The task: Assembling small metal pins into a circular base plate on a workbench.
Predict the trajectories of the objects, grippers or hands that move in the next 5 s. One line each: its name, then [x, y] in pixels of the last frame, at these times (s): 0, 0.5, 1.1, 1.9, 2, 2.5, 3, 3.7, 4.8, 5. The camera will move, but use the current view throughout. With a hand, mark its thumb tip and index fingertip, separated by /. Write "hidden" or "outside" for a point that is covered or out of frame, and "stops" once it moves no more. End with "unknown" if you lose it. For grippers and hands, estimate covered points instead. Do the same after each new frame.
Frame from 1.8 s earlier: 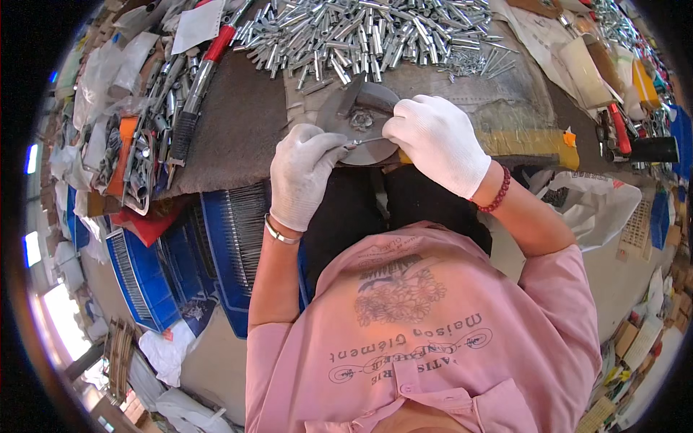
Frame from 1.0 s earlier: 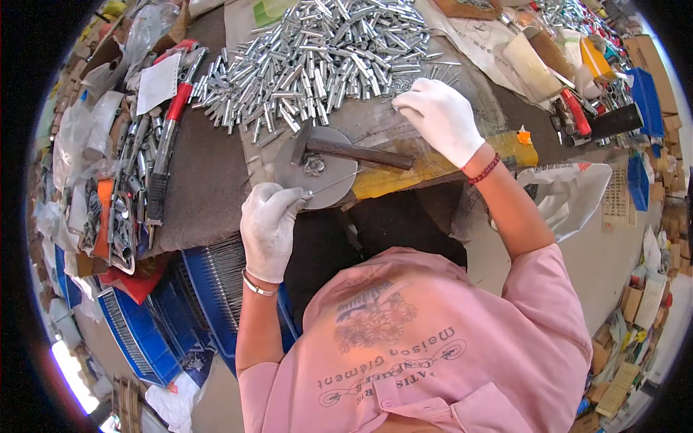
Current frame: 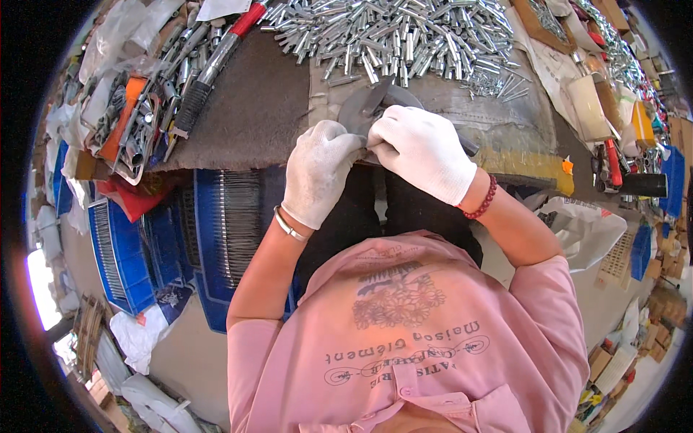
hammer with dark wooden handle: [398, 101] [414, 110] [412, 138] [414, 106] stops
silver metal socket sleeve: [363, 143] [366, 144] [367, 141] [367, 143] [365, 148] [259, 204] hidden hidden hidden hidden
thin steel rod: [399, 142] [398, 141] [391, 139] [385, 175] [382, 181] [289, 227] hidden hidden hidden hidden
silver metal socket sleeve: hidden hidden hidden hidden hidden hidden hidden hidden [329, 123] [352, 144]
left hand: [357, 155]/[359, 145] [355, 150]/[358, 141] [358, 149]/[358, 140] [346, 160]/[339, 132] [356, 170]/[340, 140] [268, 213]/[257, 198] [220, 276]/[222, 280] [192, 229]/[195, 226] [330, 124]/[331, 111] [347, 147]/[351, 138]
right hand: [379, 144]/[381, 143] [432, 129]/[422, 103] [437, 165]/[413, 141] [398, 197]/[390, 186] [392, 207]/[386, 196] [398, 207]/[380, 182] [397, 213]/[379, 192] [397, 218]/[384, 199] [515, 93]/[516, 93] [516, 105]/[520, 105]

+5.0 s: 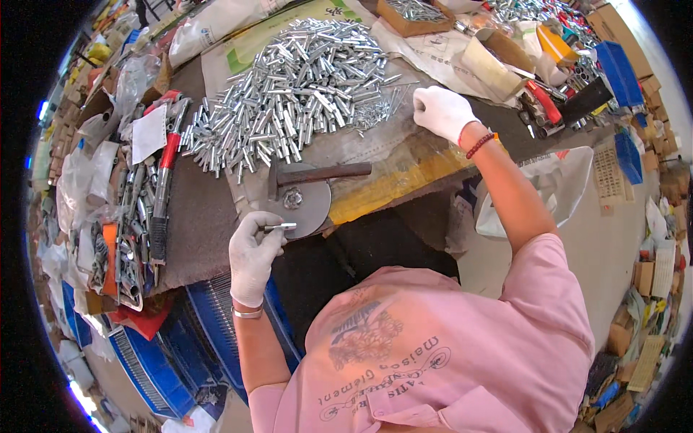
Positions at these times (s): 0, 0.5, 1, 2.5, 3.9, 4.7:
silver metal socket sleeve: [281, 226] [287, 220] [293, 224] [296, 229] [298, 215] hidden
thin steel rod: hidden [393, 111] [312, 218] [316, 220] hidden hidden
left hand: [279, 230]/[279, 222] [282, 229]/[278, 221] [288, 231]/[286, 225] [293, 236]/[291, 233] [289, 226]/[288, 222] [296, 226]/[291, 221]
right hand: [416, 112]/[421, 109] [411, 112]/[402, 94] [325, 210]/[325, 212] [368, 137]/[366, 139] [307, 206]/[281, 199] [299, 225]/[269, 211]

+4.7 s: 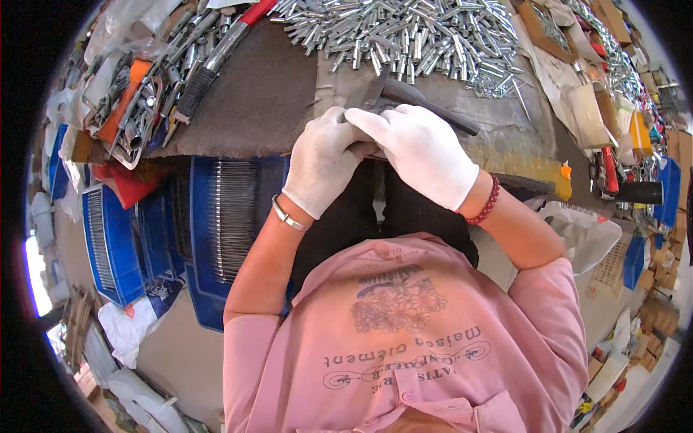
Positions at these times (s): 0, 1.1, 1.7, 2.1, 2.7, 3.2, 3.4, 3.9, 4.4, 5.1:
silver metal socket sleeve: hidden [371, 145] [369, 143] [328, 150] hidden hidden hidden hidden hidden hidden
thin steel rod: hidden [404, 147] [383, 177] [351, 194] hidden hidden hidden hidden hidden hidden
silver metal socket sleeve: hidden hidden hidden hidden hidden hidden hidden [323, 89] [322, 95] [368, 137]
thin steel rod: hidden hidden hidden hidden hidden hidden hidden [525, 99] [514, 91] [390, 136]
left hand: [371, 145]/[369, 138] [362, 151]/[364, 140] [357, 164]/[342, 133] [332, 175]/[311, 148] [218, 282]/[216, 282] [213, 275]/[215, 276] [188, 263]/[191, 264] [312, 86]/[303, 75] [314, 103]/[311, 81] [358, 145]/[360, 136]
right hand: [379, 146]/[359, 115] [436, 140]/[428, 115] [390, 200]/[384, 188] [372, 208]/[357, 182] [383, 207]/[365, 194] [391, 211]/[373, 198] [392, 208]/[375, 195] [398, 207]/[383, 192] [516, 106]/[518, 105] [411, 141]/[408, 141]

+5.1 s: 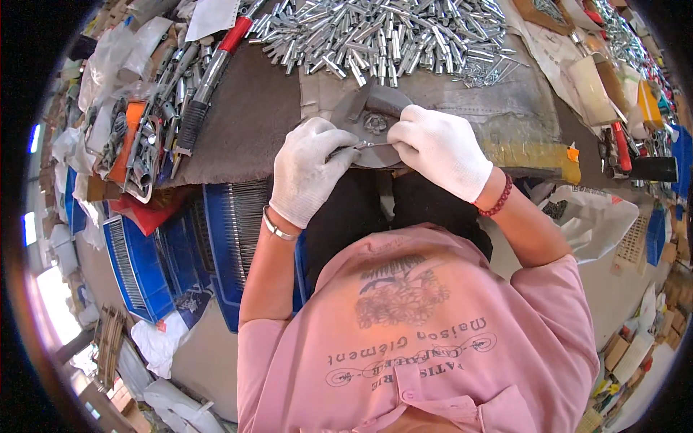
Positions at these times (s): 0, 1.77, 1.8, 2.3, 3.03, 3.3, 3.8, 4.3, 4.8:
hammer with dark wooden handle: [390, 107] [390, 107] [390, 107] [390, 107] [390, 107] [390, 107] [399, 108] [399, 140] [403, 108]
thin steel rod: [378, 144] [395, 143] [395, 142] hidden hidden hidden hidden [385, 151] [395, 149]
right hand: [403, 142]/[401, 143] [472, 86]/[467, 86] [469, 85]/[465, 85] [435, 100]/[432, 100] [366, 152]/[341, 128] [370, 157]/[343, 130] [417, 125]/[406, 102] [424, 167]/[404, 143] [422, 133]/[412, 111]

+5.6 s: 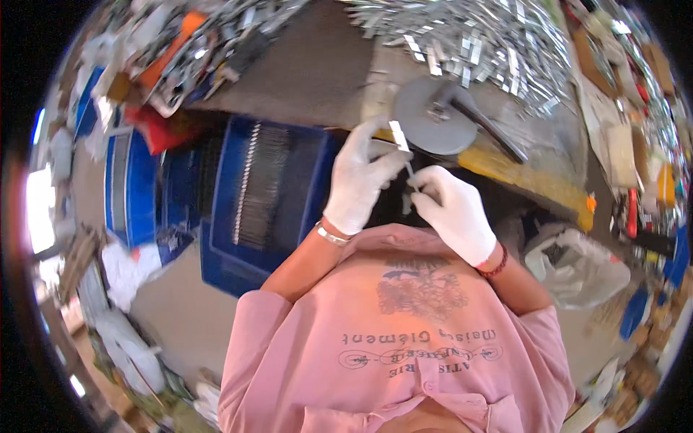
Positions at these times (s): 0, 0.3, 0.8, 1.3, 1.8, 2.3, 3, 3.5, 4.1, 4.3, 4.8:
silver metal socket sleeve: [398, 136] [311, 137] hidden hidden hidden hidden hidden hidden hidden hidden hidden
thin steel rod: [410, 173] [337, 172] hidden hidden hidden hidden hidden hidden hidden hidden hidden
silver metal socket sleeve: hidden hidden hidden hidden [418, 44] [400, 64] [431, 127] [424, 136] stops
thin steel rod: hidden hidden hidden hidden hidden hidden hidden [437, 139] [449, 142] [453, 143] [455, 143]
left hand: [405, 156]/[390, 123] [320, 150]/[307, 131] [268, 131]/[265, 132] [248, 128]/[242, 133] [390, 53]/[407, 49] [396, 68]/[396, 62] [423, 128]/[423, 123] [413, 136]/[417, 128] stops
right hand: [417, 197]/[417, 182] [468, 161]/[459, 136] [481, 161]/[471, 144] [479, 165]/[468, 148] [465, 165]/[454, 151] [554, 116]/[555, 116] [537, 119]/[536, 119] [454, 142]/[453, 143] [440, 140]/[441, 137] [504, 127]/[505, 124] [525, 121]/[525, 124]

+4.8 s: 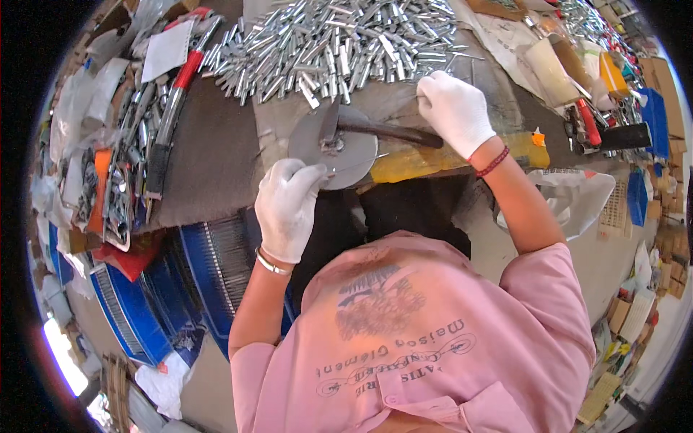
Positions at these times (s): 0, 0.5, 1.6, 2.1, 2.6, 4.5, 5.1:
hammer with dark wooden handle: [374, 128] [374, 128] [367, 130] [372, 146] [379, 132] [365, 133] [376, 127]
thin steel rod: [361, 162] hidden [361, 161] [353, 161] [358, 154] [357, 163] [346, 200]
left hand: [319, 181]/[321, 172] [320, 179]/[323, 169] [320, 177]/[320, 168] [322, 180]/[321, 167] [319, 177]/[321, 163] [315, 178]/[315, 169] [320, 194]/[300, 166]
right hand: [428, 94]/[429, 98] [350, 165]/[344, 161] [390, 145]/[372, 121] [393, 170]/[363, 157] [401, 155]/[379, 121] [388, 156]/[365, 127] [363, 221]/[355, 211]

